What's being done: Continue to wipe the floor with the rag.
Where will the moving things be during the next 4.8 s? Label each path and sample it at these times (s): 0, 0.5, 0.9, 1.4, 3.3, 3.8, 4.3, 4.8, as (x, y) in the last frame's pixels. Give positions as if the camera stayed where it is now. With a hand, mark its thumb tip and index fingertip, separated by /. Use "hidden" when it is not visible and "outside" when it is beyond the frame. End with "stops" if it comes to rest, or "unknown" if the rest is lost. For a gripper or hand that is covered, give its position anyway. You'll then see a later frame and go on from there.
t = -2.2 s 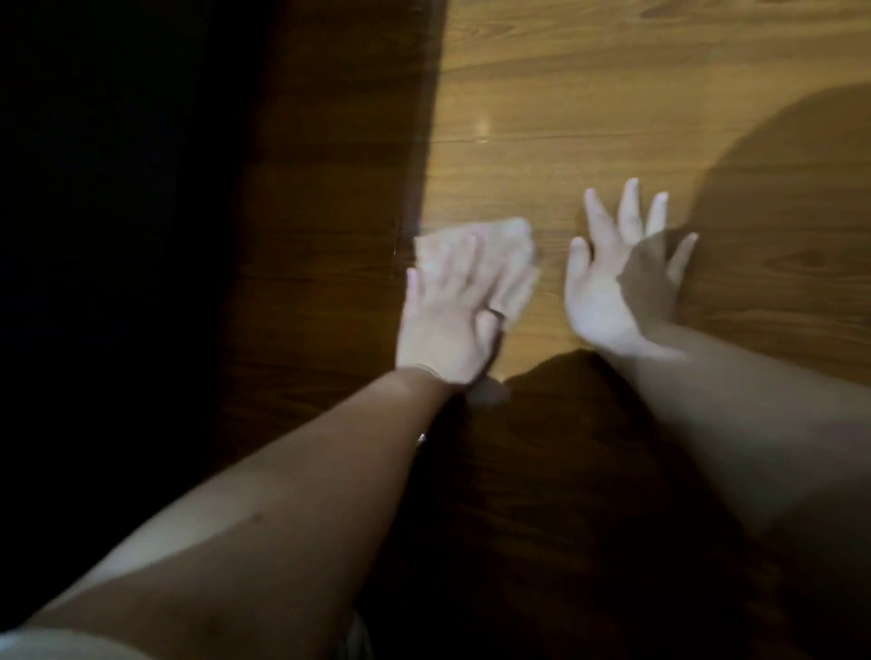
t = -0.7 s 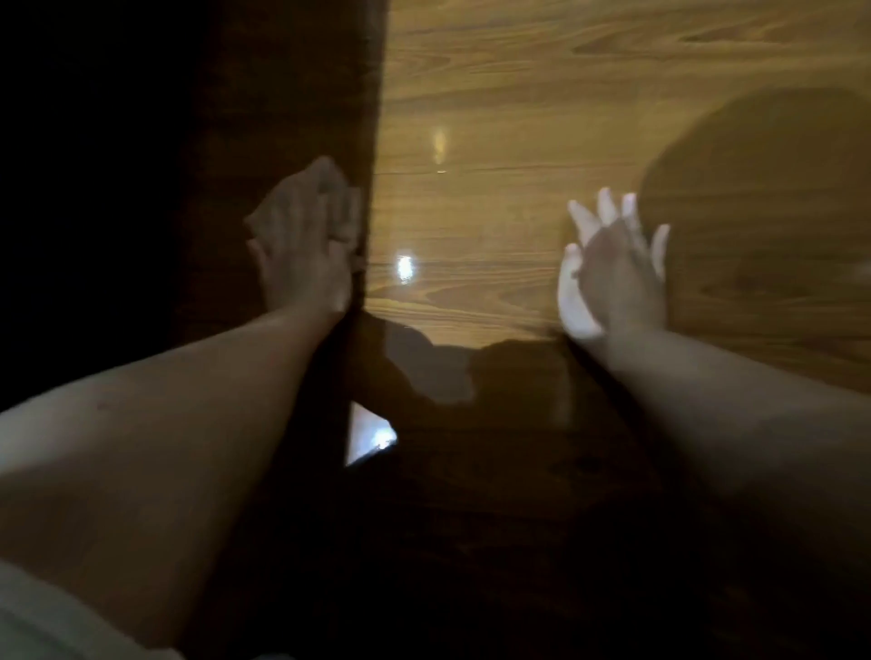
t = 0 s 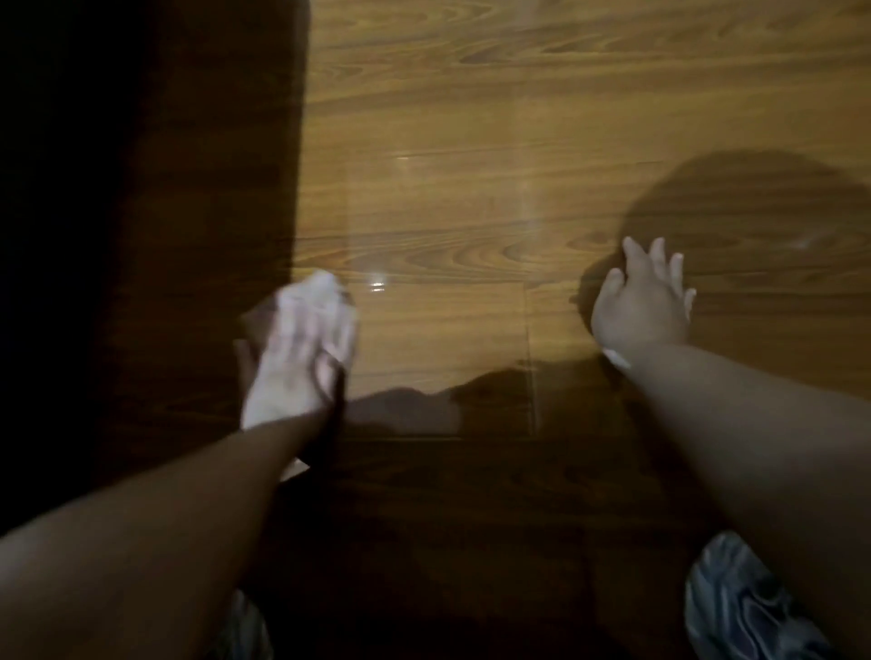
pale pink rag: (381, 299) (519, 413) (654, 381) (482, 335) hidden (508, 440) (729, 365) (861, 348)
right hand: (620, 267)/(630, 235) (531, 384)/(534, 342) (604, 391)/(653, 333) (447, 353)/(451, 308) unknown

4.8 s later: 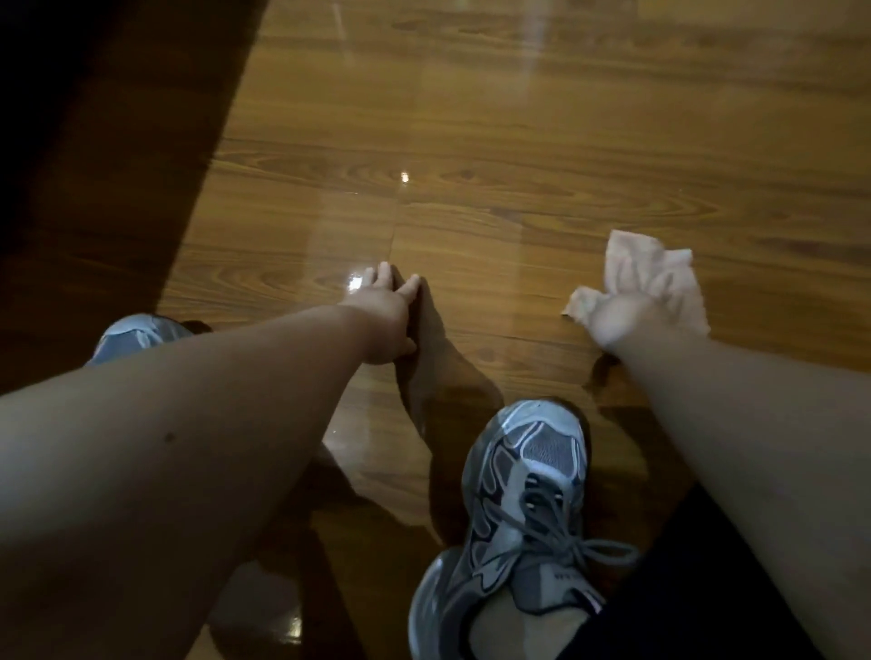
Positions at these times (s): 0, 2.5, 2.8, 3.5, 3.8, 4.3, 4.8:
pale pink rag: (646, 283) hidden (634, 256) (747, 187) (644, 173) (709, 129) (555, 124)

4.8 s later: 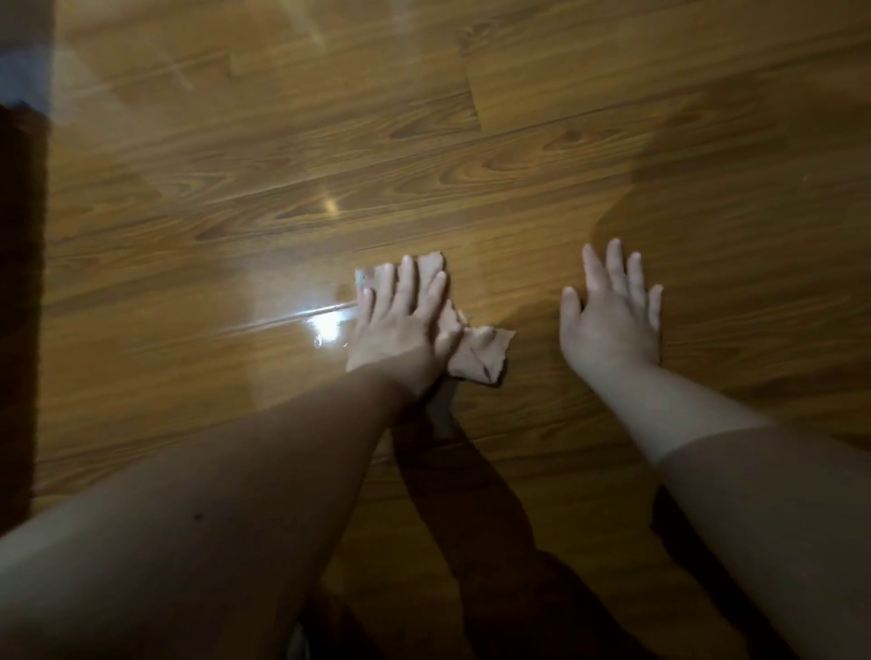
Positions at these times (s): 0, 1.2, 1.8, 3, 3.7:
pale pink rag: (427, 316) (586, 362) (863, 419) (812, 571) outside
left hand: (459, 316)/(443, 261) (613, 370)/(628, 319) (446, 480)/(447, 377) (482, 635)/(467, 506) (594, 602)/(588, 486)
right hand: (572, 285)/(589, 242) (662, 288)/(659, 264) (766, 416)/(785, 356) (746, 608)/(767, 525) outside

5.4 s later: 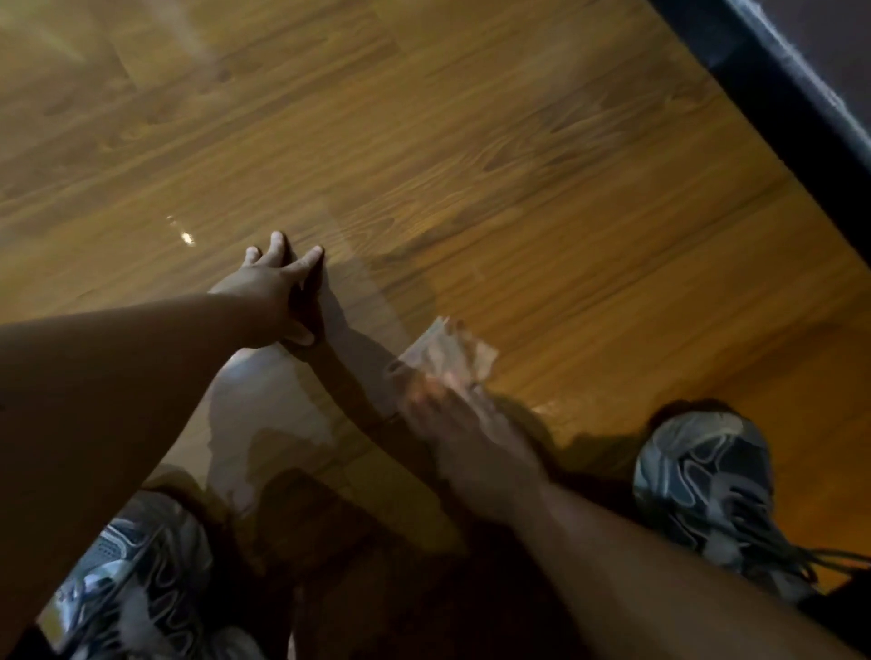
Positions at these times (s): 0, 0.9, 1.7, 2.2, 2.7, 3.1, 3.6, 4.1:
pale pink rag: (444, 365) (636, 448) (500, 432) (591, 389) (681, 347) (753, 264) (588, 261) (454, 282)
left hand: (306, 340)/(316, 247) (413, 408)/(404, 329) (474, 343)/(455, 261) unknown
right hand: (444, 422)/(421, 378) (563, 474)/(585, 425) (517, 481)/(489, 442) unknown

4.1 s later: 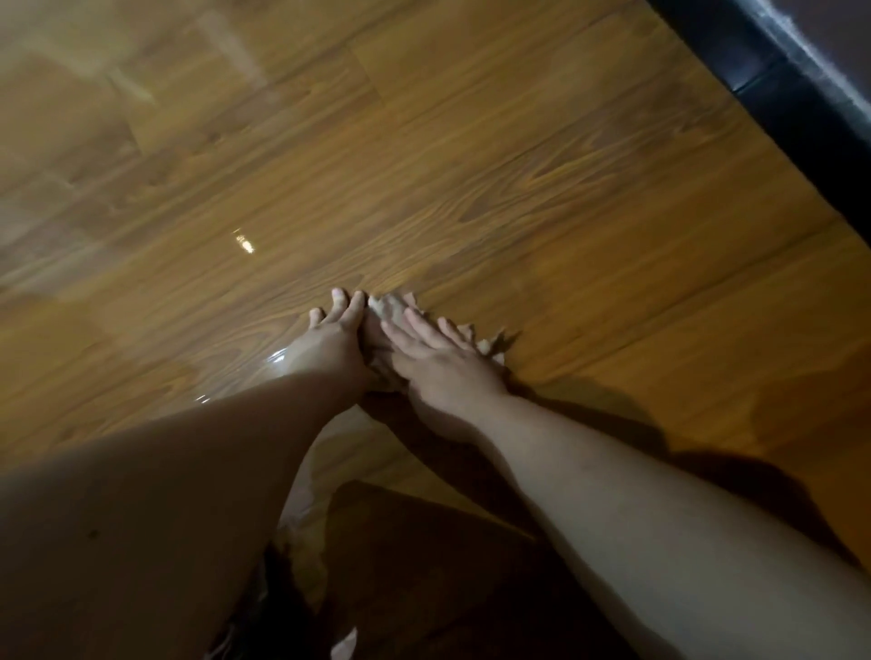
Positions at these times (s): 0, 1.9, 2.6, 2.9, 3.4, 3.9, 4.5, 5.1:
pale pink rag: (415, 337) (424, 154) (585, 299) (556, 415) (679, 383) (805, 351) (830, 269) (812, 228)
left hand: (390, 370)/(359, 281) (451, 165)/(445, 117) (524, 280)/(527, 237) (489, 328)/(489, 268) (496, 380)/(517, 277) (480, 362)/(504, 251) (485, 296)/(478, 195) (483, 299)/(478, 200)
right hand: (406, 367)/(373, 342) (595, 251)/(632, 210) (577, 264)/(589, 232) (532, 422)/(524, 368) unknown

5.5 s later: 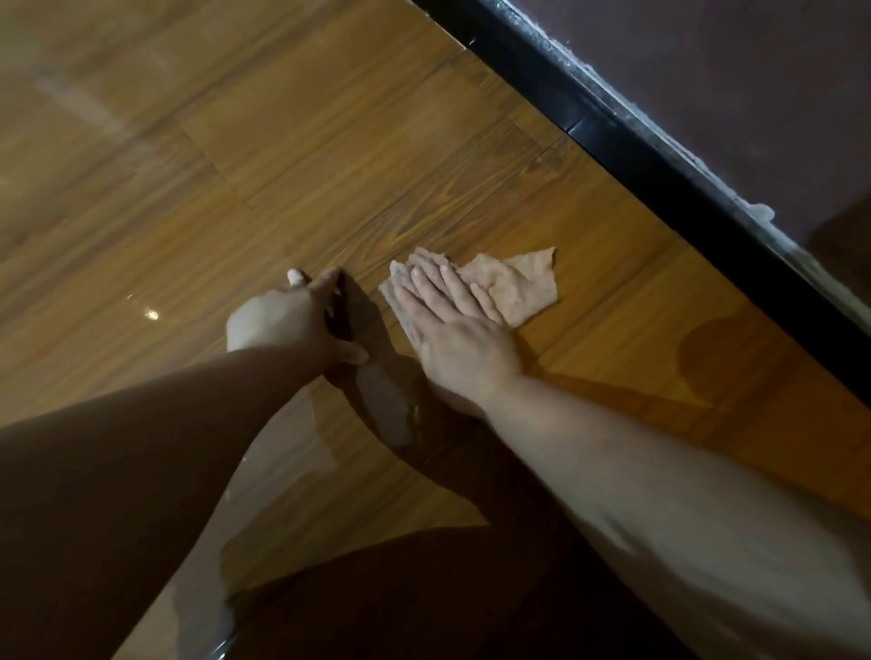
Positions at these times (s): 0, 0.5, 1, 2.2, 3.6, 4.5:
pale pink rag: (474, 291) (556, 222) (576, 188) (433, 598) (390, 338) (516, 121)
left hand: (362, 358)/(330, 270) (333, 322)/(285, 240) (324, 330)/(279, 248) outside/(343, 596) (289, 383)/(238, 317) (271, 318)/(215, 265)
right hand: (419, 328)/(401, 276) (502, 242)/(506, 187) (533, 193)/(541, 146) outside/(329, 639) (421, 340)/(353, 291) (507, 154)/(487, 110)

